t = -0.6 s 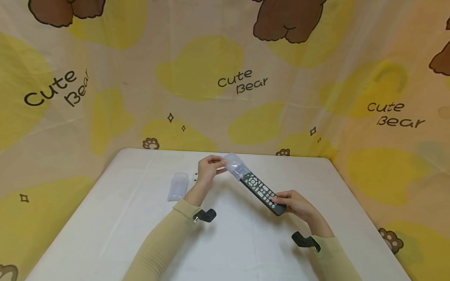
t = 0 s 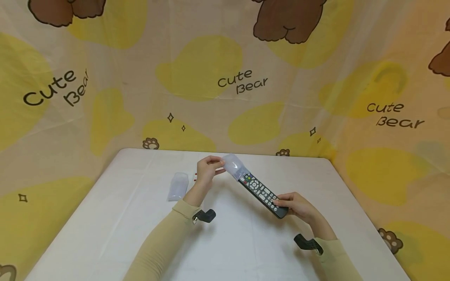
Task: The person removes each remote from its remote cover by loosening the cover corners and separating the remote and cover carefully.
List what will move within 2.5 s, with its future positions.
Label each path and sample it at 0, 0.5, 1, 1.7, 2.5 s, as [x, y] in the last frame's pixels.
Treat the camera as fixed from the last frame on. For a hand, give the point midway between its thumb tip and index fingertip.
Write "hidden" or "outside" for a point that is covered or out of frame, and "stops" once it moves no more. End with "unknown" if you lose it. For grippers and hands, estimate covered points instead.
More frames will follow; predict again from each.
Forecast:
translucent remote cover: [235, 166] [228, 163] [232, 173] [241, 188] [241, 189]
left hand: [221, 161] [213, 160] [219, 168] [231, 179] [233, 179]
right hand: [270, 204] [279, 206] [276, 204] [270, 204] [266, 208]

